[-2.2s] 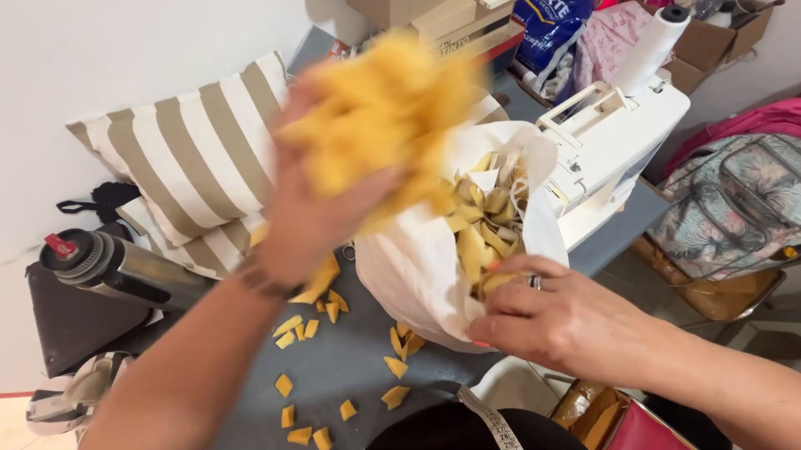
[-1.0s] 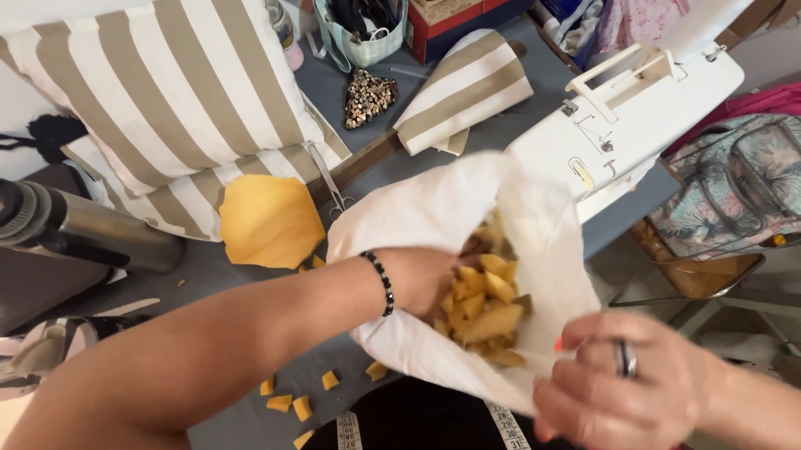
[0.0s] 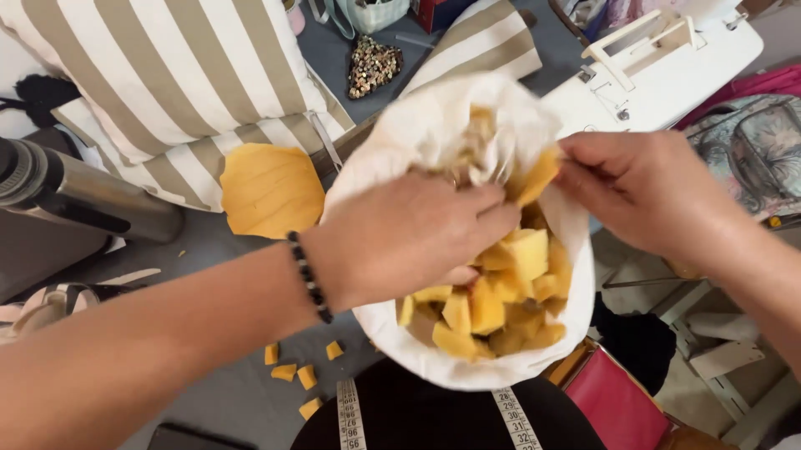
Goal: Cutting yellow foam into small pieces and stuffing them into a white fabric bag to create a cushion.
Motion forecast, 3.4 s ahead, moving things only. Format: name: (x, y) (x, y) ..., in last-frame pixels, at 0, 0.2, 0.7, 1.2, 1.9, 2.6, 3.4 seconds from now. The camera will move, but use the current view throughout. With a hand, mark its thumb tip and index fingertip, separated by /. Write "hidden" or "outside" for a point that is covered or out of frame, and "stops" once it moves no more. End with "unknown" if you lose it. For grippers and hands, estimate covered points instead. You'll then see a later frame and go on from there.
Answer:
white fabric bag: (457, 238) (453, 256) (451, 269) (462, 238) (470, 249) (463, 242) (486, 226)
handful of yellow foam pieces: (494, 290) (483, 300) (486, 310) (463, 298) (488, 293) (449, 287) hidden
left hand: (473, 272)/(508, 222) (471, 262)/(469, 242) (499, 238)/(494, 243) (456, 252)/(465, 251) (359, 297)/(386, 328) (393, 287)/(389, 298) (423, 285)/(416, 289)
right hand: (559, 171)/(538, 176) (556, 184)/(543, 191) (555, 257)/(528, 232) (496, 304)/(466, 274) (535, 294)/(509, 265) (486, 283)/(421, 273) (519, 228)/(546, 250)

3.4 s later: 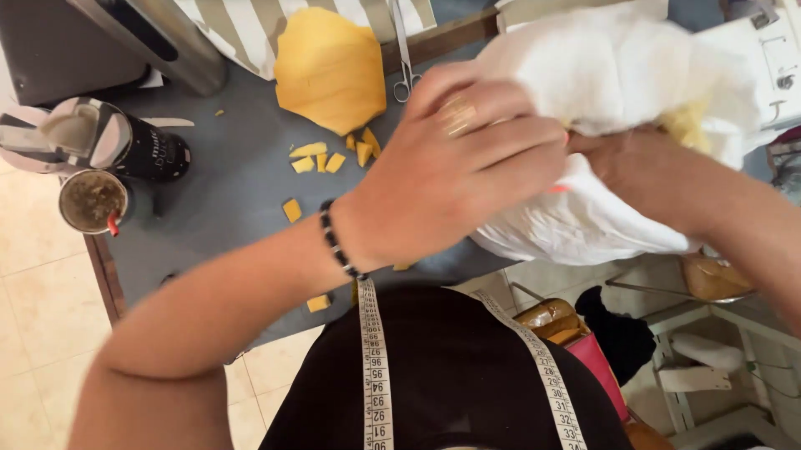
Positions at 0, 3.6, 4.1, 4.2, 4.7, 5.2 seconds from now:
white fabric bag: (607, 138) hidden hidden hidden (579, 144) (614, 153)
small yellow foam cube: (318, 302) (318, 302) (318, 302) (320, 294) (331, 228) hidden
left hand: (563, 157)/(543, 164) (397, 145)/(382, 121) (349, 219)/(342, 215) (337, 279)/(335, 262) (347, 234)/(328, 247) (682, 157)/(698, 136)

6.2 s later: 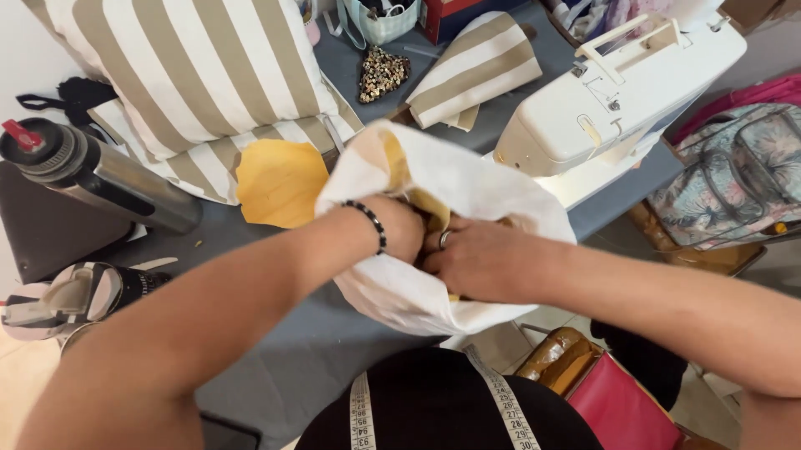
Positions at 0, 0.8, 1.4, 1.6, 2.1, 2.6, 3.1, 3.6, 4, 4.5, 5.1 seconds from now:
white fabric bag: (444, 231) (444, 208) (470, 268) (468, 263) (447, 280) (446, 317) (461, 309) (470, 318) (440, 312) (441, 340) (415, 345)
left hand: (433, 236)/(421, 238) (429, 251)/(433, 221) (494, 321)/(495, 329) (473, 335)/(482, 328) (487, 334)/(485, 335) (457, 356)/(468, 354) (464, 369)/(489, 371) (372, 220)/(410, 209) (353, 246)/(339, 231) (330, 257)/(358, 241) (289, 282)/(322, 243)
right hand: (448, 284)/(453, 285) (478, 315)/(471, 300) (497, 435)/(487, 413) (483, 436)/(497, 404) (513, 380)/(533, 373) (501, 316)/(469, 220) (531, 201)/(507, 191) (527, 182)/(513, 174) (440, 279)/(460, 206) (453, 276)/(418, 253) (436, 312)/(374, 281)

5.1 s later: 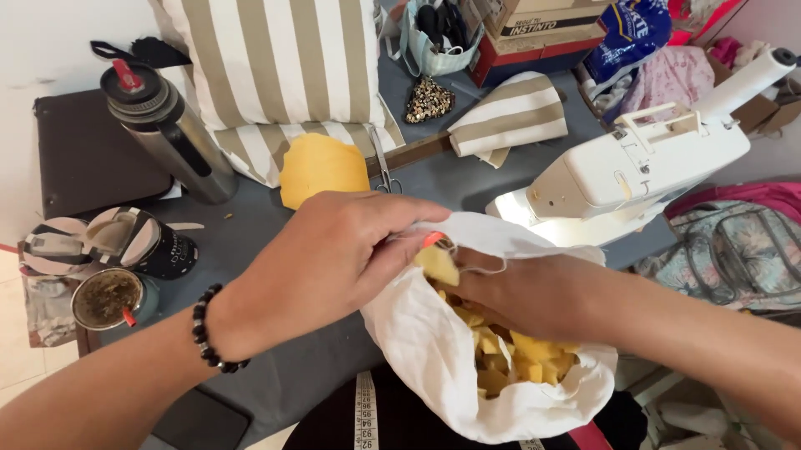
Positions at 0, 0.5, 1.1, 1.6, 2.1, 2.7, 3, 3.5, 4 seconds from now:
white fabric bag: (488, 328) (491, 339) (472, 327) (491, 297) (517, 301) (503, 312) (514, 314) (481, 316) (468, 301)
left hand: (426, 240)/(448, 217) (442, 243)/(390, 274) (418, 234)/(378, 274) (392, 230)/(353, 241) (565, 358)/(576, 352) (481, 320)/(496, 315) (487, 326)/(513, 315) (452, 334)/(448, 339) (409, 296)/(401, 303)
right hand: (488, 311)/(435, 273) (481, 297)/(431, 267) (432, 290)/(391, 281) (550, 299)/(516, 256) (679, 296)/(663, 272) (697, 290)/(667, 288) (673, 295)/(649, 280) (502, 354)/(498, 338) (516, 317)/(509, 322)

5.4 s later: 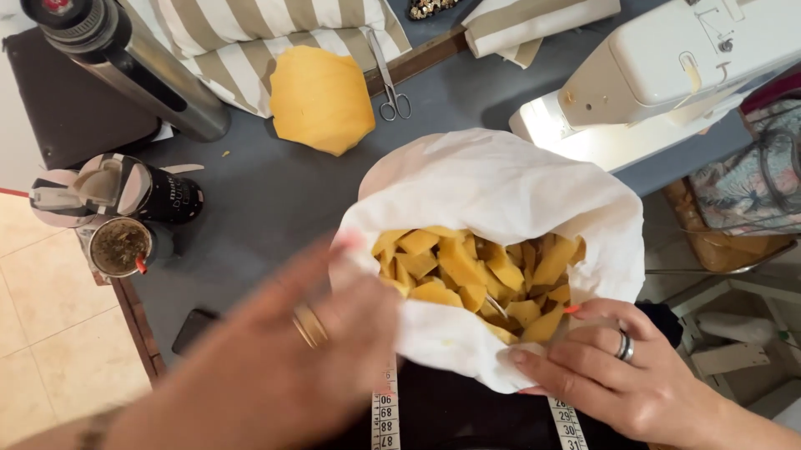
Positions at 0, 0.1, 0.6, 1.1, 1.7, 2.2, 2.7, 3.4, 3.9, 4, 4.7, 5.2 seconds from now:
white fabric bag: (494, 256) (484, 254) (487, 244) (483, 250) (483, 257) (478, 257) (477, 251) (476, 250) (426, 234) (426, 241) (445, 276) (457, 266)
left hand: (350, 336)/(388, 310) (417, 377)/(460, 342) (482, 325)/(467, 318) (440, 299)/(469, 293) (446, 295)/(471, 296) (507, 321)/(507, 308) (470, 289)/(489, 282) (454, 230)/(465, 229) (425, 210)/(421, 209) (410, 240)/(408, 230) (506, 283)/(492, 223) (497, 243)/(508, 212)
right hand: (531, 379)/(517, 351) (548, 369)/(515, 359) (541, 321)/(546, 312) (576, 252)/(576, 213) (511, 188)/(535, 188) (513, 218)/(512, 187) (500, 260)/(486, 251) (493, 215)/(489, 206) (496, 299)/(492, 241) (486, 310)/(480, 242) (519, 365)/(500, 307) (561, 274)/(576, 260)

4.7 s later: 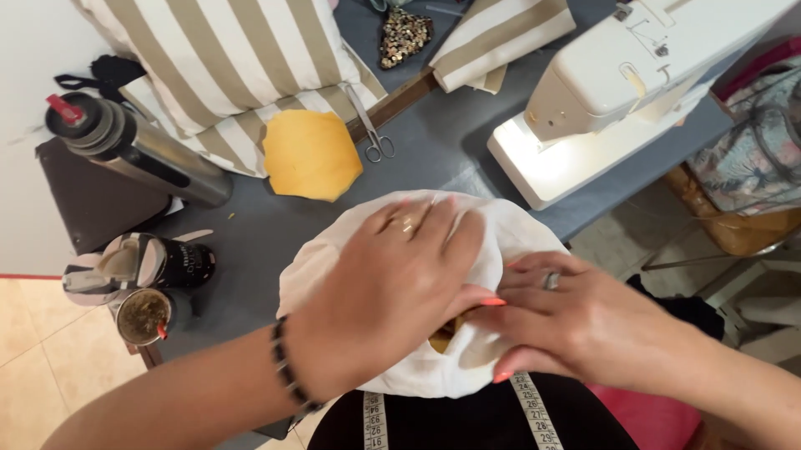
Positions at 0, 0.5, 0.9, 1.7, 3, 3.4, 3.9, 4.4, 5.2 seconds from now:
white fabric bag: (425, 294) (442, 284) (437, 285) (438, 292) (424, 294) (411, 308) (406, 311) (405, 310) (423, 316)
left hand: (486, 293)/(459, 240) (477, 257)/(482, 227) (449, 246)/(471, 232) (512, 349)/(541, 307) (455, 282)/(484, 280) (467, 290)/(470, 295) (461, 289)/(479, 278) (472, 288)/(460, 290) (458, 302)/(461, 304)
right hand: (502, 367)/(480, 317) (538, 278)/(551, 263) (594, 255)/(596, 244) (565, 239)/(562, 220) (539, 287)/(536, 276) (489, 363)/(499, 330) (495, 298)/(502, 296) (494, 297)/(508, 300) (566, 372)/(550, 324)

